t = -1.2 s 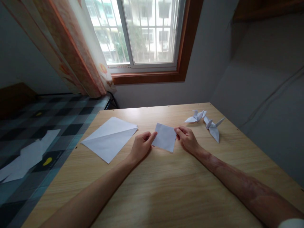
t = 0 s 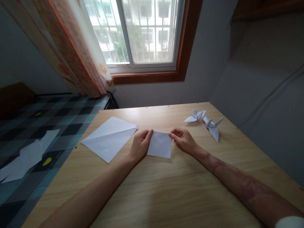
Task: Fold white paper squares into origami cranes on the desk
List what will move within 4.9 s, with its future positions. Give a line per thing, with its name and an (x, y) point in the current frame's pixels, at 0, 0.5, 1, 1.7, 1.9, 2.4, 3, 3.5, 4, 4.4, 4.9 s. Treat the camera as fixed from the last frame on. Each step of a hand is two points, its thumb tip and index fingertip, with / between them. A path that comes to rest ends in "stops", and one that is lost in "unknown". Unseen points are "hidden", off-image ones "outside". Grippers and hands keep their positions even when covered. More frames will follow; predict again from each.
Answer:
small folded white paper: (160, 144) (163, 142) (161, 145) (159, 141) (158, 142) (163, 138) (162, 140) (161, 140) (163, 143) (162, 136) (161, 140)
left hand: (155, 130)/(152, 140) (161, 136)/(157, 142) (161, 137)/(157, 142) (154, 132)/(146, 142) (154, 131)/(148, 142) (157, 134)/(155, 138) (162, 143)/(159, 140) (167, 141)/(159, 142) (164, 142)/(159, 144) (151, 133)/(149, 137) (151, 139)/(147, 138)
right hand: (168, 134)/(169, 137) (169, 133)/(169, 135) (167, 136)/(166, 138) (171, 132)/(167, 132) (168, 134)/(166, 132) (170, 130)/(171, 131) (167, 135)/(167, 130) (167, 137)/(164, 134) (166, 138)/(164, 134) (176, 131)/(174, 125) (172, 134)/(172, 124)

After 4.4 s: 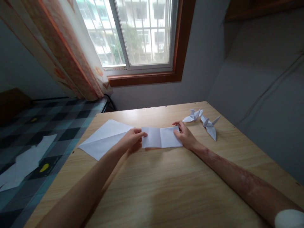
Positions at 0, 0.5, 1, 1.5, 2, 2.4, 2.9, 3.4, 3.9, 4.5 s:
left hand: (149, 135)/(147, 139) (150, 140)/(145, 140) (160, 147)/(165, 141) (159, 146)/(161, 135) stops
right hand: (174, 132)/(172, 125) (170, 135)/(170, 125) (170, 136)/(167, 126) (170, 138)/(160, 133) (172, 142)/(158, 135) (172, 143)/(158, 139) (172, 143)/(158, 139) (170, 145)/(158, 140) (169, 146)/(158, 139) (169, 147)/(158, 139)

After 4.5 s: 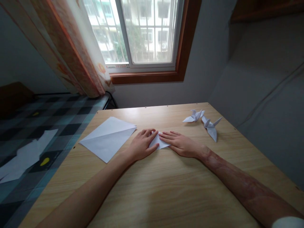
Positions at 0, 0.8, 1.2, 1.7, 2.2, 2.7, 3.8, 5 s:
right hand: (168, 146)/(158, 138) (169, 148)/(158, 138) (169, 152)/(160, 138) (170, 154)/(160, 138) unknown

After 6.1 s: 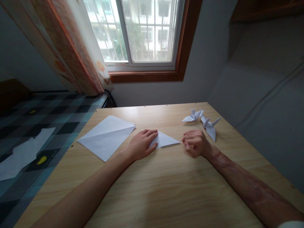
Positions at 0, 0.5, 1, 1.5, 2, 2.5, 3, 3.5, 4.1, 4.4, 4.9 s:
small folded white paper: (161, 140) (161, 140) (160, 139) (161, 140) (161, 139) (159, 135) (163, 133) (164, 133) (168, 139) (167, 143) (167, 142)
left hand: (157, 144)/(160, 134) (157, 144)/(161, 135) (157, 144)/(159, 136) (157, 145)/(162, 138) (156, 145)/(161, 144) (166, 162)/(161, 144) (151, 151)/(158, 146) (153, 142)/(153, 145) (159, 138)/(154, 145) (156, 143)/(152, 144) (157, 145)/(165, 139)

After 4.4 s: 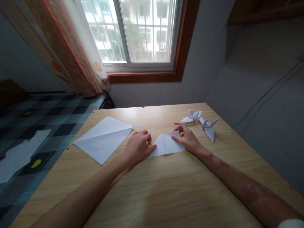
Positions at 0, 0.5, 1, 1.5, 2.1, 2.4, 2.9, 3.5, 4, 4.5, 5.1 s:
left hand: (154, 145)/(151, 145) (156, 147)/(163, 140) (154, 146)/(161, 138) stops
right hand: (173, 136)/(173, 124) (171, 138)/(171, 128) (171, 141)/(162, 135) (175, 144)/(160, 137) (173, 146)/(160, 138) (173, 147)/(160, 139) (172, 147)/(160, 140) (172, 149)/(160, 140) (172, 156)/(162, 140) (181, 160)/(172, 144) (192, 162)/(181, 148)

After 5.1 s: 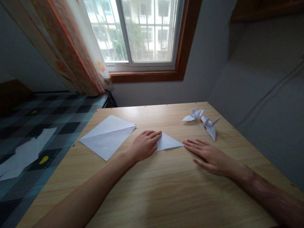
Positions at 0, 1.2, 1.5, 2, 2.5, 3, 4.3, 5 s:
small folded white paper: (164, 142) (160, 137) (160, 136) (160, 137) (160, 135) (158, 136) (162, 139) (163, 136)
left hand: (156, 144)/(164, 136) (158, 143)/(158, 132) (158, 142)/(158, 132) (159, 143)/(158, 130) (157, 136)/(152, 142) (157, 132)/(157, 134) (154, 130)/(153, 134) (154, 132)/(151, 130)
right hand: (194, 160)/(183, 146) (161, 141)/(160, 130) (163, 142)/(160, 130) (165, 139)/(162, 129) (164, 133)/(166, 129) (165, 133)/(166, 128) (163, 135)/(162, 133) (166, 131)/(166, 130)

